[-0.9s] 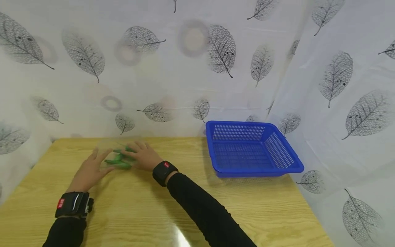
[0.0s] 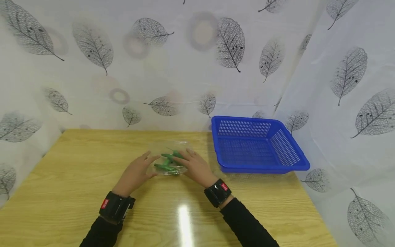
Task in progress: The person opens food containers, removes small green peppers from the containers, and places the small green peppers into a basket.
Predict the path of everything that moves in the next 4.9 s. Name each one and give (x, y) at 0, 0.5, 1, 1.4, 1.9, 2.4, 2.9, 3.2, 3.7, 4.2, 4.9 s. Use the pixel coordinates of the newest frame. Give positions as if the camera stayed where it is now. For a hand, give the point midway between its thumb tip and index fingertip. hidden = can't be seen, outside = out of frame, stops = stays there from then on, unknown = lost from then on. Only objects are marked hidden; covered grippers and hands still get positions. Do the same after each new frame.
clear plastic clamshell container: (169, 159) (181, 164) (182, 163) stops
left hand: (157, 166) (168, 168) (175, 170) (175, 170) (175, 171) (175, 171) (174, 171) (174, 170) (175, 171) (175, 170) (167, 173)
right hand: (177, 166) (187, 173) (184, 172) (184, 172) (185, 173) (186, 173) (185, 172) (186, 172) (183, 172) (175, 172) (175, 172)

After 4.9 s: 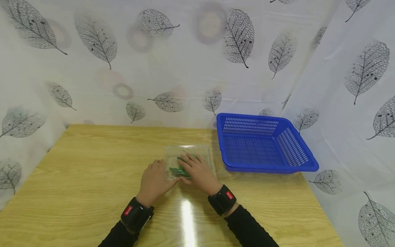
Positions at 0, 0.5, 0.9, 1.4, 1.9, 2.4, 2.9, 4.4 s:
right hand: (178, 170) (178, 169) (178, 168) (178, 168) (177, 168) (176, 168) (176, 170) (167, 176)

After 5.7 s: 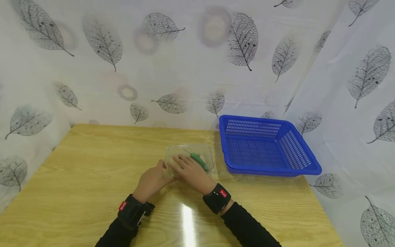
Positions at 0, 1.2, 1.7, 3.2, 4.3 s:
clear plastic clamshell container: (189, 160) (187, 161) (184, 161) (181, 163) (182, 163)
left hand: (171, 173) (164, 165) (163, 165) (160, 167) (162, 170)
right hand: (170, 170) (176, 168) (182, 169) (192, 171) (195, 171)

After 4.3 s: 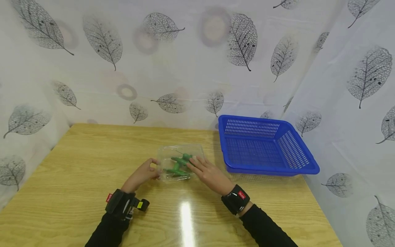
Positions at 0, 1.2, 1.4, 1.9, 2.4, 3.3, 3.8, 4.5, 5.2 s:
clear plastic clamshell container: (181, 163) (180, 164) (181, 164) (183, 163) (183, 162) (183, 163) (183, 163) (183, 172) (183, 174)
small green pepper: hidden (193, 164) (194, 165) (194, 165) (193, 163) (193, 164) (193, 164) (195, 175) (195, 177)
left hand: (161, 169) (160, 169) (161, 169) (161, 169) (161, 169) (160, 167) (171, 185) (171, 195) (169, 160)
right hand: (194, 170) (198, 159) (201, 153) (204, 151) (195, 159) (190, 182) (191, 182) (192, 194) (189, 173)

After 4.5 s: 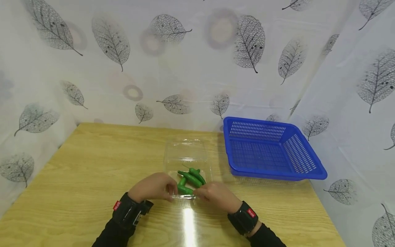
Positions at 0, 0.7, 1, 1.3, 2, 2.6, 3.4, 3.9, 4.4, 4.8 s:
small green pepper: (199, 176) (199, 179) (199, 178) (197, 176) (196, 175) (196, 173) (197, 162) (214, 139) (241, 129) (248, 132)
left hand: (175, 196) (174, 161) (174, 161) (173, 162) (172, 163) (167, 166) stops
right hand: (196, 196) (193, 175) (193, 172) (193, 176) (191, 176) (191, 174) (193, 161) (210, 139) (235, 128) (243, 129)

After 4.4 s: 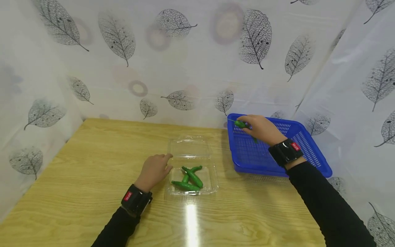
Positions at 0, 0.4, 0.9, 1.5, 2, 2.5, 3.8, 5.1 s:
small green pepper: (245, 127) (251, 127) (255, 133) (246, 135) (244, 138) (244, 139) (249, 144) (249, 144)
left hand: (172, 162) (172, 161) (172, 163) (172, 162) (172, 162) (171, 162) (172, 162) (176, 155)
right hand: (239, 125) (247, 127) (249, 131) (246, 138) (245, 140) (244, 141) (245, 141) (233, 137)

